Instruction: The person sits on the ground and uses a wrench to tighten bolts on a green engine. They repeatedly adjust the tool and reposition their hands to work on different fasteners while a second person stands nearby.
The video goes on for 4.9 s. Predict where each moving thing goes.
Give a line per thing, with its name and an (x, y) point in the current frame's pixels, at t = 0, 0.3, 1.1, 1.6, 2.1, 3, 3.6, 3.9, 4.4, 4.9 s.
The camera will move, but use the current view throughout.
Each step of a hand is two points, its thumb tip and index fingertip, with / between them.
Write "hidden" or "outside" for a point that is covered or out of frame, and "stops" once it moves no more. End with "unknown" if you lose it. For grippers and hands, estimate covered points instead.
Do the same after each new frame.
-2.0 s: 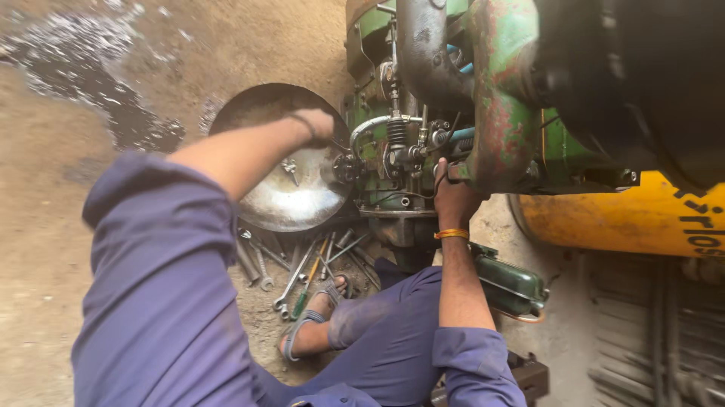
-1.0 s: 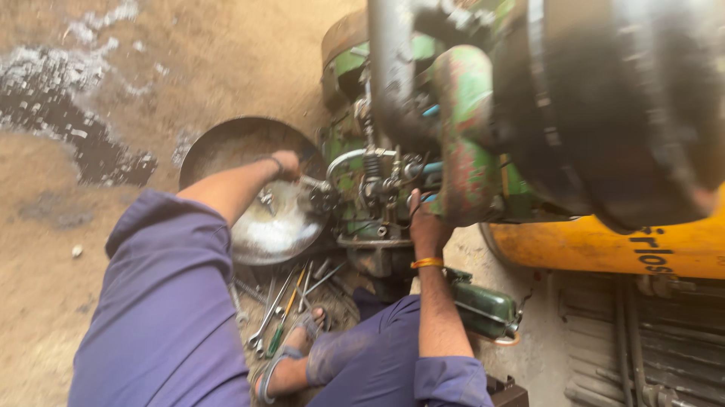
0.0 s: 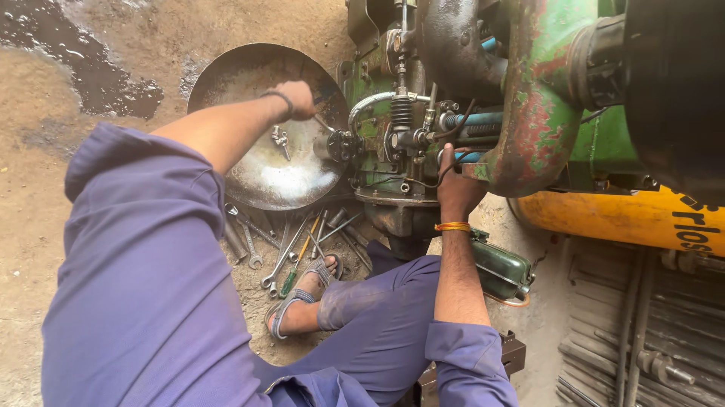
silver open-ended wrench: (322, 122) (330, 120) (332, 134) (349, 151) (349, 155) (350, 159) (324, 127) (329, 121) (334, 141) (318, 133)
left hand: (310, 114)/(303, 107) (317, 110)/(313, 107) (321, 137)/(313, 134) (357, 182)/(352, 186) (363, 175)/(355, 185) (355, 181)/(342, 185) (304, 119)/(302, 118) (314, 110)/(313, 106) (331, 162)/(319, 157) (309, 130)/(303, 128)

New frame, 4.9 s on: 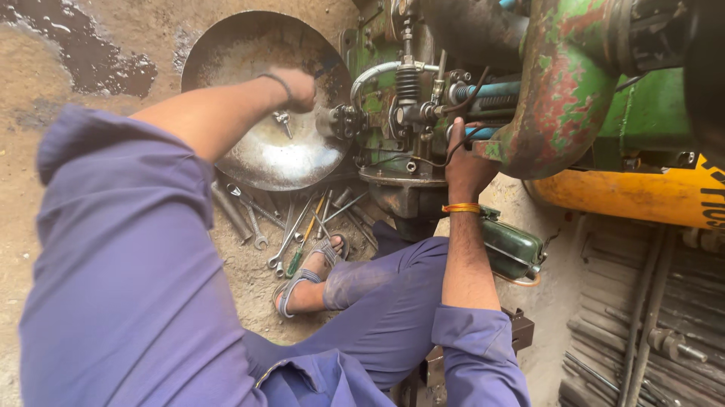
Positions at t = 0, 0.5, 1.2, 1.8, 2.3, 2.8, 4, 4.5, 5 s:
silver open-ended wrench: (321, 109) (344, 90) (336, 130) (340, 108) (352, 126) (332, 116) (361, 144) (343, 101) (350, 90)
left hand: (312, 105)/(305, 103) (338, 88)/(327, 80) (329, 136)/(321, 136) (332, 108)/(324, 101) (369, 157)/(360, 155) (324, 114)/(310, 120) (361, 150)/(354, 153) (340, 93)/(324, 82) (354, 87)/(352, 68)

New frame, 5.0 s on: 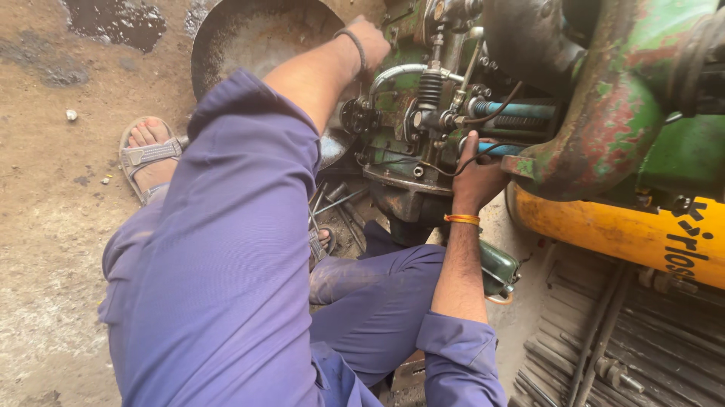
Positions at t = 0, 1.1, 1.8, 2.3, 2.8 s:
silver open-ended wrench: (362, 86) (337, 104) (352, 87) (350, 114) (347, 131)
left hand: (367, 84)/(368, 64) (331, 98)/(316, 101) (350, 79)/(338, 65) (351, 124)/(340, 125) (344, 138)/(327, 132)

